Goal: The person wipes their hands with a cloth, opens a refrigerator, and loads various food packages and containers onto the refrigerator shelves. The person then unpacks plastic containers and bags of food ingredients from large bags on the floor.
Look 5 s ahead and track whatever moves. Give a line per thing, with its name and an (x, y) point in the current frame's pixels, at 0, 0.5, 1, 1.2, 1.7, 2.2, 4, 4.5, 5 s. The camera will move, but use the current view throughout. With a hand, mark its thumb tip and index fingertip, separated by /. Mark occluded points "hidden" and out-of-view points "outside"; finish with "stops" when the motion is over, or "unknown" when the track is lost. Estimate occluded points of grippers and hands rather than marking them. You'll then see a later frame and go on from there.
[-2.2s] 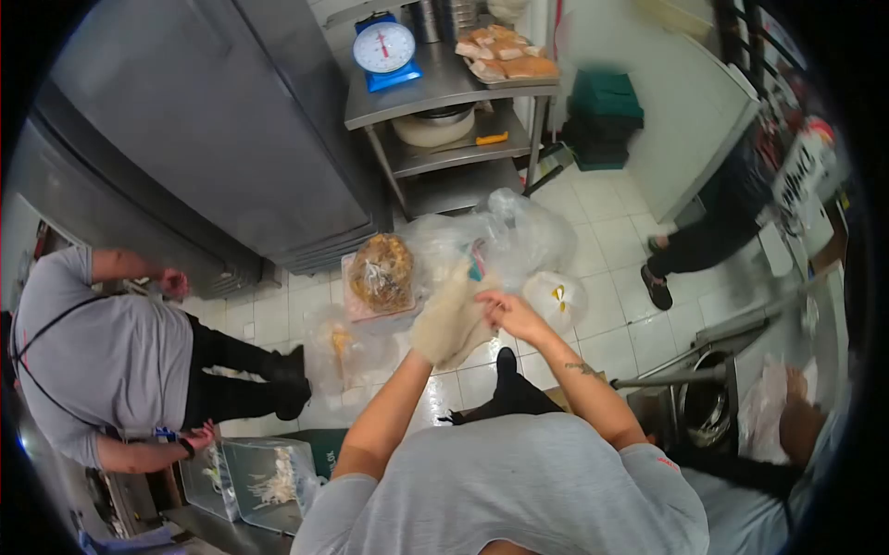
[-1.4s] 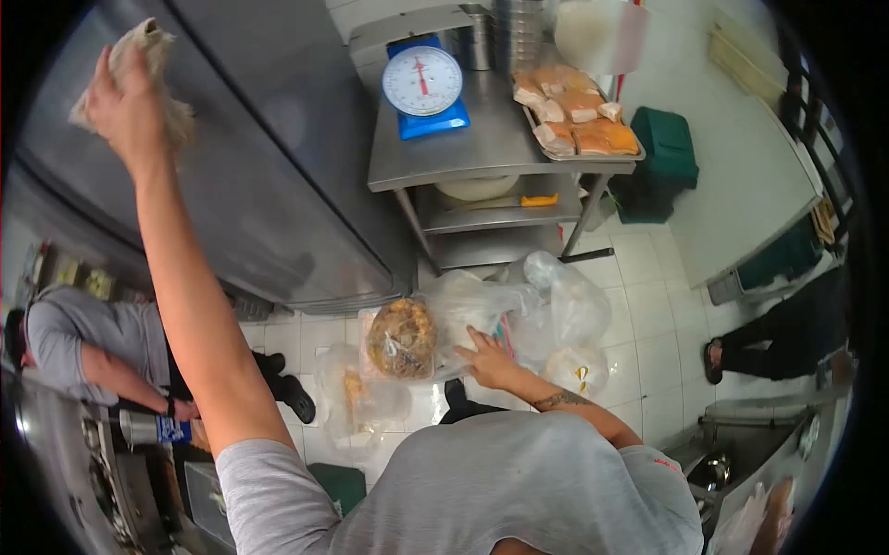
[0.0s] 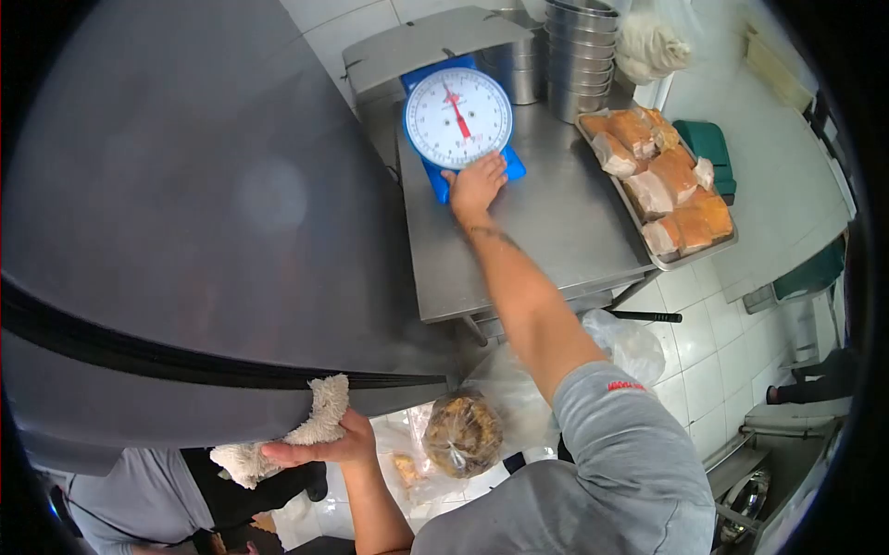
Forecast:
beige cloth: (289, 436) (325, 430) (595, 445) (642, 462) (627, 484) (573, 496) hidden hidden (300, 496)
blue dial scale: (458, 125) (437, 104) stops
clear bag of brown fried food: (463, 434) (463, 434) (462, 432) (459, 427) (463, 423) (485, 465) (536, 155) stops
left hand: (321, 399)/(268, 452) (364, 403)/(309, 438) (503, 433)/(494, 425) (475, 459)/(472, 448) (473, 463)/(469, 455) (506, 479)/(497, 479) unknown
right hand: (445, 172)/(494, 152) (486, 296)/(485, 280) (597, 411)/(594, 419) (632, 451)/(637, 452) (629, 465)/(636, 447) (559, 480)/(557, 477) unknown

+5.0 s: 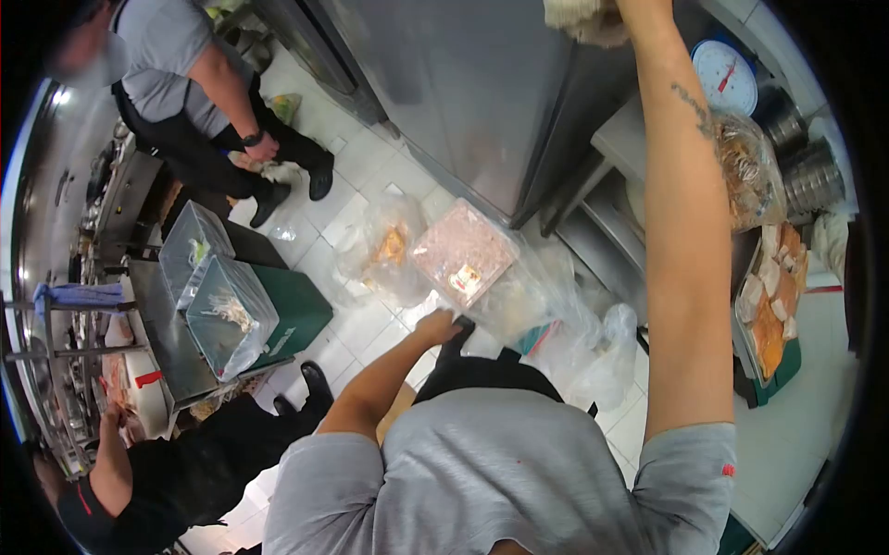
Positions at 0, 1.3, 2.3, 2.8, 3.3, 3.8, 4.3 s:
beige cloth: (586, 19) (667, 162) (667, 162) hidden hidden hidden hidden
left hand: (460, 330)/(449, 320) (356, 297)/(352, 299) (275, 299)/(273, 302) (228, 227)/(231, 232) (215, 150)/(216, 157) (212, 141)/(216, 146) (240, 135)/(244, 137)

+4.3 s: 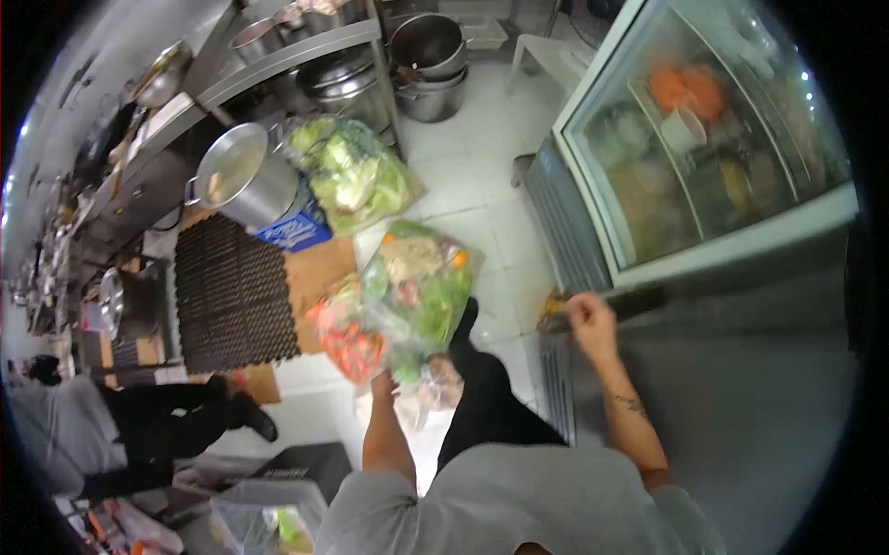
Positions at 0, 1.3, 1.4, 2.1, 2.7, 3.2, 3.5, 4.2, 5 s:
clear bag of mixed green vegetables: (420, 289) (466, 215) (476, 198) (501, 79) (491, 85) stops
left hand: (390, 367)/(393, 371) (463, 134)/(462, 135) (482, 111)/(481, 112) (510, 29)/(509, 29) (468, 57)/(469, 58) (408, 175)/(403, 181) (446, 165)/(444, 171) (401, 347)/(410, 353) (393, 379)/(396, 384)
right hand: (576, 304)/(575, 303) (602, 253)/(600, 255) (578, 206)/(576, 202) (496, 62)/(511, 56) (480, 57)/(483, 53) (486, 92)/(485, 98) (518, 105)/(519, 110) (436, 163)/(438, 167) (439, 162)/(442, 163)

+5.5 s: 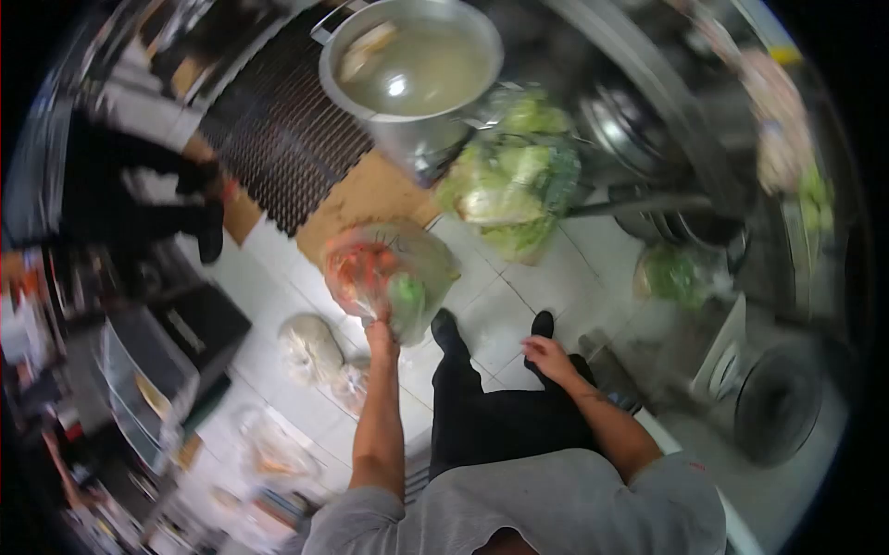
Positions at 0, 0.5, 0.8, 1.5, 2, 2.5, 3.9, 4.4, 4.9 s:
clear bag of carrots and greens: (389, 275) (574, 307) (638, 329) (638, 246) (609, 260) stops
left hand: (384, 311)/(386, 309) (549, 319)/(554, 312) (613, 343)/(619, 337) (664, 290)/(660, 286) (449, 418)/(451, 417) (399, 462)/(403, 460) (456, 397)/(458, 387) (418, 410)/(424, 404) (339, 396)/(334, 398)
right hand: (527, 352)/(523, 343) (545, 359)/(567, 318) (624, 354)/(625, 341) (662, 275)/(662, 262) (528, 322)/(521, 310) (355, 354)/(352, 347) (327, 419)/(329, 414) (291, 393)/(293, 391) (313, 373)/(303, 374)

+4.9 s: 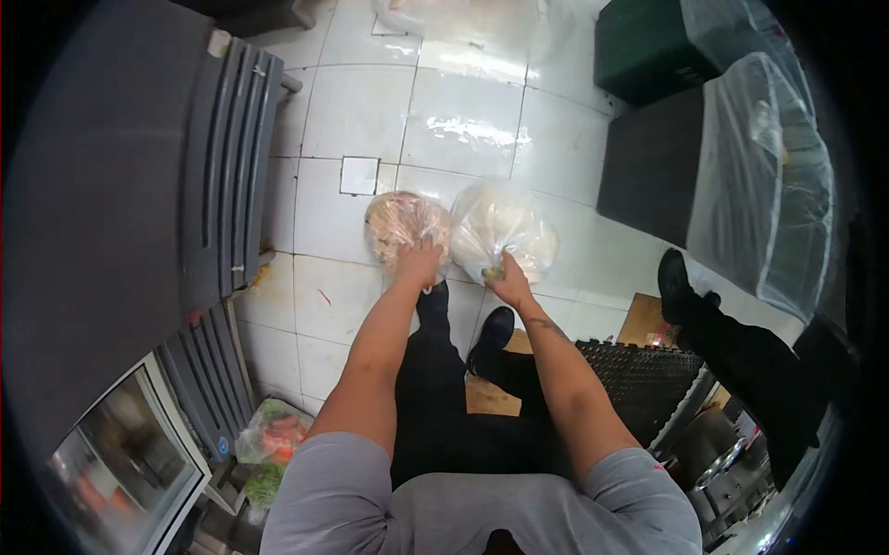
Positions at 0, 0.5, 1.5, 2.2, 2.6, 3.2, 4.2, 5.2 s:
knotted bag of white food: (501, 233) (503, 234) (615, 329) (595, 63) hidden hidden hidden hidden
clear bag of tan and orange food: (408, 233) (401, 237) (287, 393) (228, 168) (309, 59) outside hidden hidden
left hand: (430, 269)/(436, 250) (403, 276)/(403, 274) (279, 465)/(279, 451) (158, 221)/(174, 222) (267, 38)/(278, 49) unknown
right hand: (487, 275)/(500, 253) (496, 263)/(506, 259) (640, 380)/(642, 392) (681, 26)/(675, 33) unknown

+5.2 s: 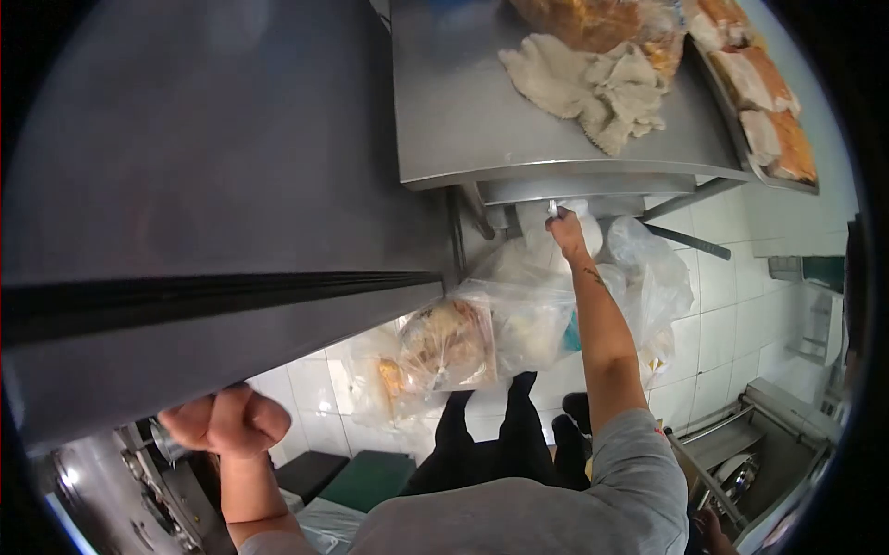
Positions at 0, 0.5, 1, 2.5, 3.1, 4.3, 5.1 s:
knotted bag of white food: (572, 233) (553, 216) stops
clear bag of tan and orange food: (444, 344) (436, 351) (361, 426) (423, 374) (433, 377) (424, 425) (444, 450)
wrapped package of tan food: hidden hidden hidden hidden (459, 351) (462, 401) (544, 388)
gray refrigerator door: (181, 354) (181, 354) (181, 354) (181, 354) (181, 354) (181, 354) (43, 436)
left hand: (233, 394)/(238, 383) (255, 389)/(262, 377) (394, 412)/(394, 409) (437, 354)/(436, 350) (405, 347)/(403, 348) (469, 433)/(448, 399) unknown
right hand: (551, 227)/(553, 213) (455, 366)/(445, 357) (410, 373)/(427, 353) (448, 357)/(462, 341) (518, 375)/(523, 375) (473, 408)/(462, 392) (572, 419)/(556, 395)

